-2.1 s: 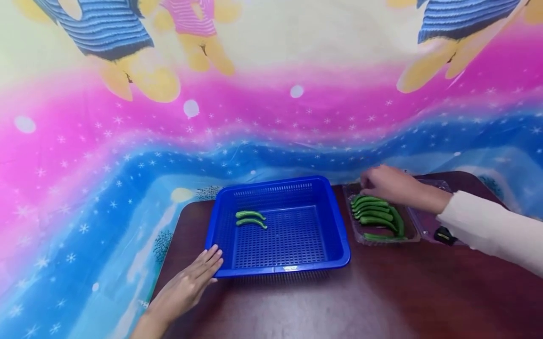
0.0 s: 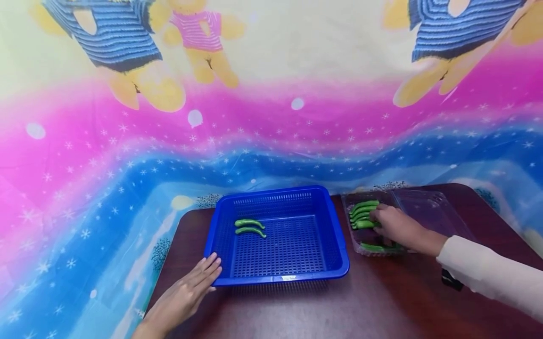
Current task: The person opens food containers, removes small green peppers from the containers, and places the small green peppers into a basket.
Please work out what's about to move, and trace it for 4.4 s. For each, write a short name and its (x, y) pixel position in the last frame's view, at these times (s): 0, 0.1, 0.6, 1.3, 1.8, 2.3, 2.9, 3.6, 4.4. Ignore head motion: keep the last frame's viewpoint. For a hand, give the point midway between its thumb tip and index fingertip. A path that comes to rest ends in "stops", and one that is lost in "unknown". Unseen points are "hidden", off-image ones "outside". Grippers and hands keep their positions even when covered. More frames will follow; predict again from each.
small green pepper: (367, 224) (367, 221) (359, 208) (325, 195) (297, 199) (275, 201) (250, 206) (239, 226) (242, 235)
right hand: (374, 227) (374, 225) (365, 208) (331, 197) (302, 201) (278, 206) (256, 212) (247, 225) (249, 231)

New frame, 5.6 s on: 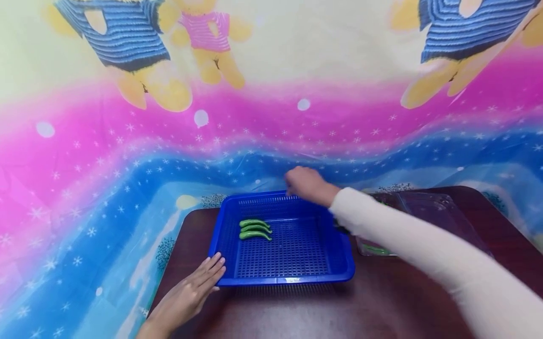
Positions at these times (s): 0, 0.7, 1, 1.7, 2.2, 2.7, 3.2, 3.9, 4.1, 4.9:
small green pepper: (402, 236) (402, 236) hidden hidden hidden (395, 202) (375, 192) (335, 180) (322, 181) (272, 191)
right hand: (292, 196) (394, 223) (396, 229) (402, 231) (406, 222) (410, 207) (382, 192) (341, 180) (328, 182) (275, 192)

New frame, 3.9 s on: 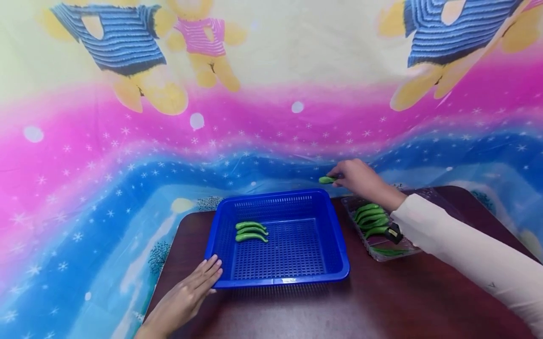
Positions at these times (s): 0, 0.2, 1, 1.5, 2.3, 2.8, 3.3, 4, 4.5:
small green pepper: (328, 180) (316, 181) (267, 192) (244, 210) (239, 237) (239, 242) (240, 240) (251, 238) (251, 238)
right hand: (334, 181) (321, 182) (270, 193) (252, 214) (244, 239) (245, 242) (245, 240) (264, 214) (342, 209)

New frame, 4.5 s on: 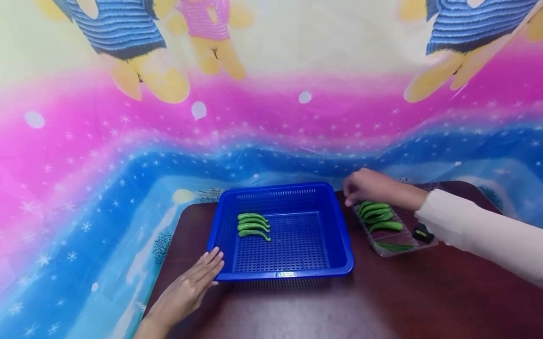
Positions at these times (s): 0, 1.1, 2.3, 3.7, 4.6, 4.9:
small green pepper: (394, 247) (389, 248) (392, 222) (305, 199) (251, 214) (247, 220)
right hand: (349, 204) (402, 248) (386, 225) (311, 202) (256, 217) (258, 231)

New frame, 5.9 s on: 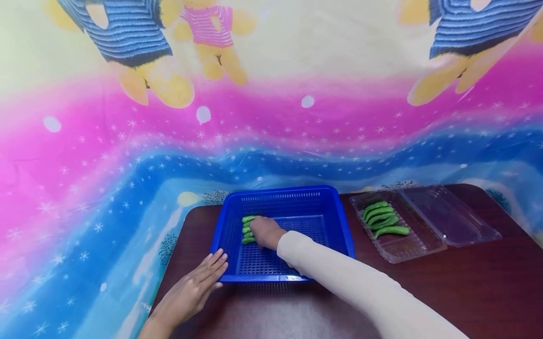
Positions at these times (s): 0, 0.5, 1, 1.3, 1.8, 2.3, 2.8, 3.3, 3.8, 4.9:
small green pepper: (392, 230) (392, 230) (392, 230) (392, 230) (392, 230) (387, 230) (387, 232) (384, 219) (369, 189) (303, 188)
right hand: (262, 245) (263, 234) (328, 191) (381, 200) (401, 229) (404, 235) (400, 237) (398, 225) (377, 192) (309, 189)

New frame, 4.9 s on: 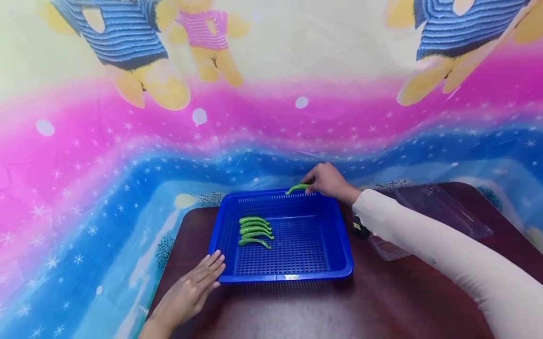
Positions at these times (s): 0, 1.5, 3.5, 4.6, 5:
small green pepper: (299, 187) (279, 218) (287, 218) stops
small green pepper: (379, 222) (379, 222) (374, 223) (371, 217) (360, 203)
right hand: (305, 189) (289, 216) (384, 220) (375, 220) (361, 205)

